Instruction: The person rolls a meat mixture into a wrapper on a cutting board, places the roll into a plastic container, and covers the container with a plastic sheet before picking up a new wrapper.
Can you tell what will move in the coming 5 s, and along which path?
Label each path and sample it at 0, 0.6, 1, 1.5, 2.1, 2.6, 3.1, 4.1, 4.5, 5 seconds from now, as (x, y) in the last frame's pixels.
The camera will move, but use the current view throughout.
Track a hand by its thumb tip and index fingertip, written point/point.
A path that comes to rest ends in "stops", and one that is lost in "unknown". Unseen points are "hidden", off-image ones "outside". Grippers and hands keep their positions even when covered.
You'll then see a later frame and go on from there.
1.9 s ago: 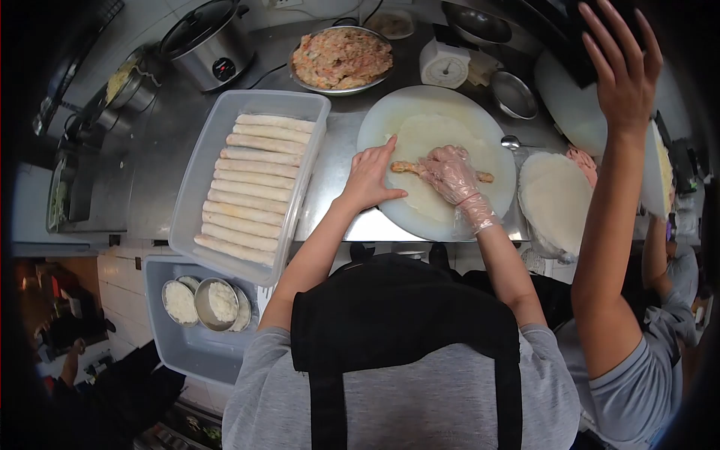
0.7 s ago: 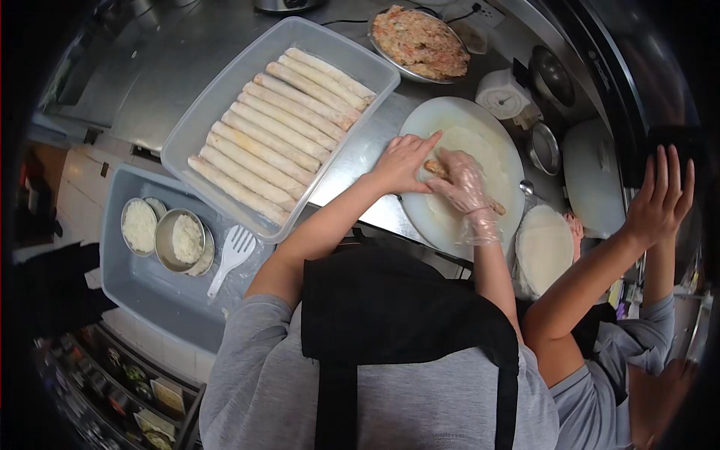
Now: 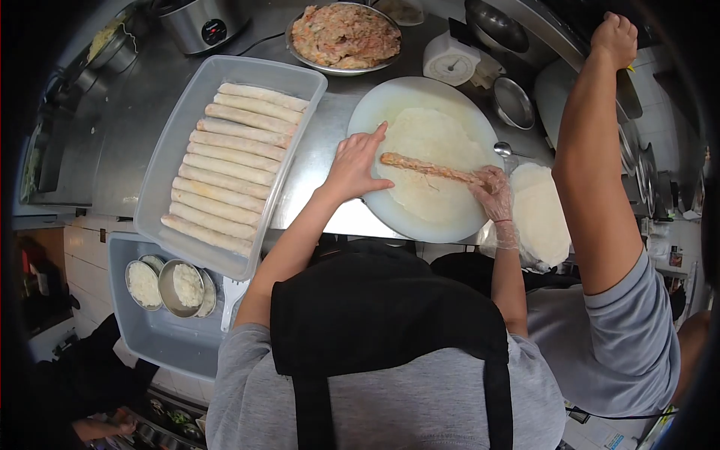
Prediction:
spring roll wrapper with meat filling: (433, 169) (432, 169) (442, 156) (437, 151) (430, 157) (421, 158) (415, 160) (439, 163) stops
left hand: (388, 185)/(384, 122) (423, 200)/(422, 194) (443, 121)/(442, 116) (426, 172)/(438, 151) (415, 163)/(419, 148) (408, 164)/(408, 148) (398, 168)/(396, 154) (436, 173)/(434, 157) (444, 176)/(442, 161) (463, 178)/(461, 164)
right hand: (471, 187)/(474, 174) (476, 196)/(489, 160) (474, 158)/(481, 149) (452, 153)/(454, 148) (434, 157)/(439, 151) (414, 124)/(415, 121) (398, 125)/(407, 122) (449, 154)/(447, 156) (460, 146)/(457, 151) (461, 132)/(459, 136)

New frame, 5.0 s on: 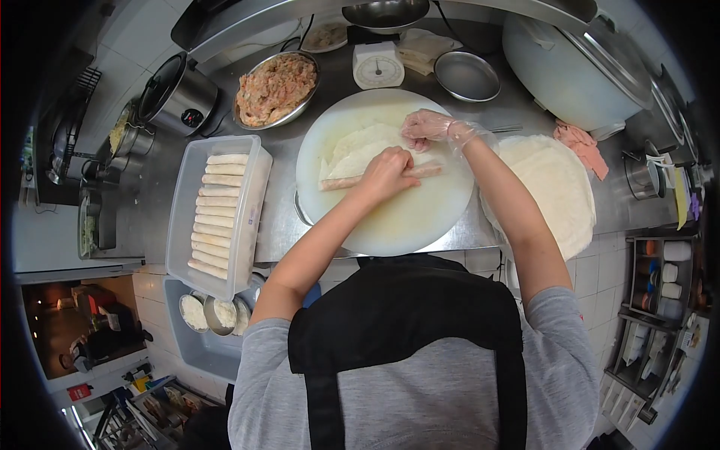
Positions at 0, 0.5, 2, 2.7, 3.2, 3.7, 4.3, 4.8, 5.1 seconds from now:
left hand: (416, 181)/(409, 167) (435, 181)/(429, 168) (362, 189)/(356, 176) (368, 206)/(373, 182) (368, 196)/(376, 175) (370, 185)/(379, 164) (398, 209)/(389, 171) (395, 215)/(378, 175) (397, 226)/(380, 190)
right hand: (401, 133)/(406, 137) (403, 130)/(408, 135) (400, 183)/(405, 173) (404, 184)/(402, 175) (401, 179)/(395, 170) (399, 170)/(394, 160) (431, 106)/(434, 101) (445, 85)/(458, 78) (343, 180)/(355, 161)

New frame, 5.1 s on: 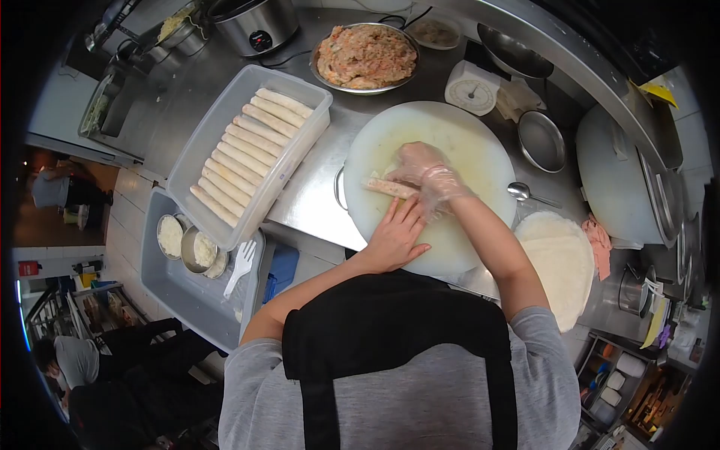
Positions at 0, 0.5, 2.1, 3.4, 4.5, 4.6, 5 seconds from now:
right hand: (395, 179)/(412, 166) (397, 178)/(409, 156) (475, 200)/(490, 191) (427, 171)/(445, 155) (445, 183)/(455, 166) (428, 176)/(443, 160) (470, 170)/(486, 170)

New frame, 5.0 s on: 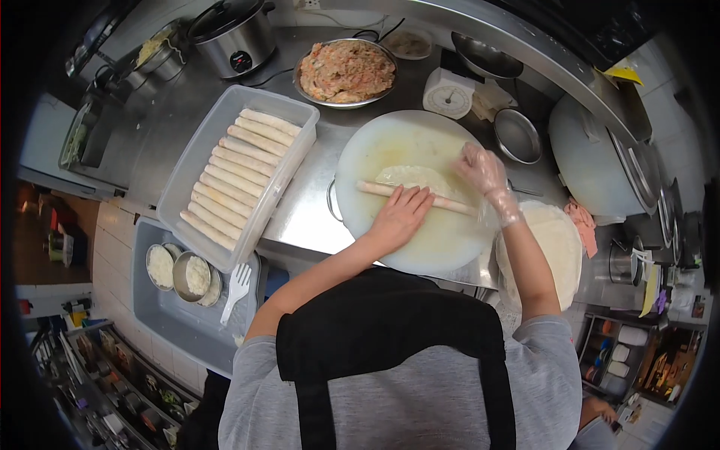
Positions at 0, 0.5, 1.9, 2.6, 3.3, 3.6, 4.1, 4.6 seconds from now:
spring roll wrapper with meat filling: (417, 197) (423, 186) (416, 193) (437, 157) (427, 170) stops
left hand: (421, 221)/(430, 194) (411, 197)/(427, 185) (433, 236)/(438, 193) (469, 179)/(476, 155) (441, 197)/(454, 180) (441, 201)/(456, 181) (439, 205)/(455, 182) (437, 205)/(455, 182)
right hand: (455, 171)/(469, 169) (443, 191)/(444, 187) (482, 185)/(486, 170) (495, 210)/(501, 195) (473, 186)/(478, 184) (470, 182)/(478, 178) (458, 193)/(463, 190) (470, 202)/(473, 191)

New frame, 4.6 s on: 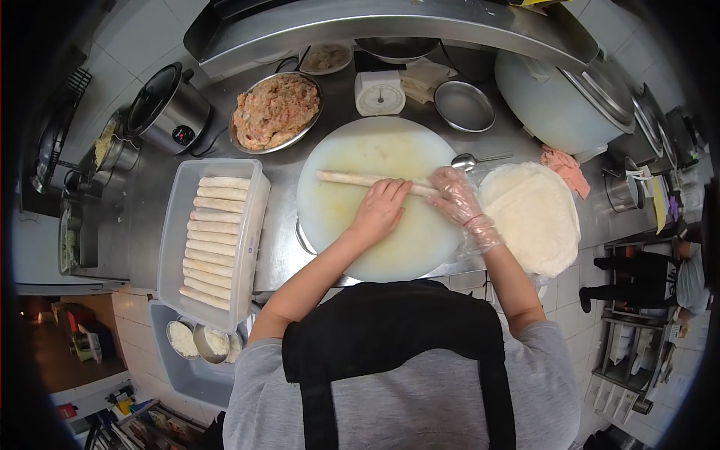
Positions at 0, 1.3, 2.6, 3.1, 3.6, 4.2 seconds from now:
spring roll wrapper with meat filling: (380, 183) (384, 170) (378, 188) (390, 179) (367, 203) (367, 196)
left hand: (400, 209)/(409, 181) (418, 182)/(423, 160) (421, 170)/(426, 173) (381, 109)/(388, 88) (412, 180)/(394, 191) (397, 177)/(394, 183)
right hand: (433, 193)/(433, 181) (462, 194)/(464, 179) (407, 193)/(403, 163) (379, 198)/(377, 178) (422, 202)/(419, 155) (371, 210)/(377, 179)

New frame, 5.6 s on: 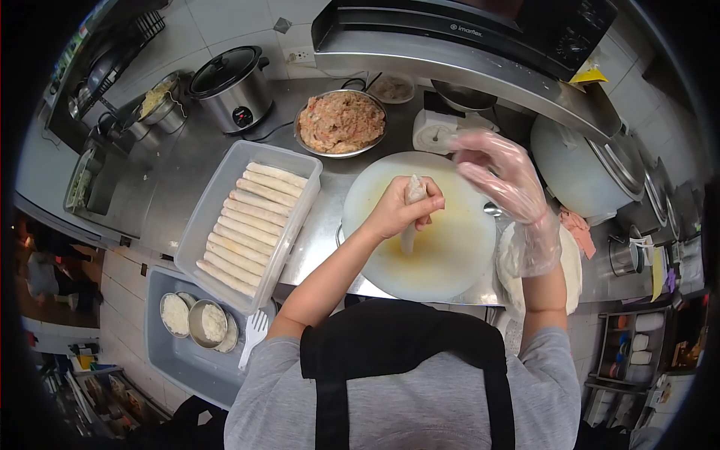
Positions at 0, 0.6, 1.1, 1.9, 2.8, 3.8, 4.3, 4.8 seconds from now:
spring roll wrapper with meat filling: (412, 211) (416, 208) (418, 210) (407, 198) (396, 211) (354, 206) (216, 275) (240, 268)
left hand: (443, 208)/(439, 206) (442, 193)/(445, 190) (452, 203)/(450, 206) (443, 192)/(422, 204) (427, 208)/(415, 212) (154, 246)/(161, 227) (175, 237)/(173, 225) (203, 274)/(198, 258)
right hand: (456, 183)/(445, 161) (423, 208)/(428, 187) (436, 204)/(434, 186) (446, 215)/(443, 186) (416, 224)/(412, 201) (352, 210)/(350, 199) (361, 194)/(366, 183) (282, 179)/(286, 161)

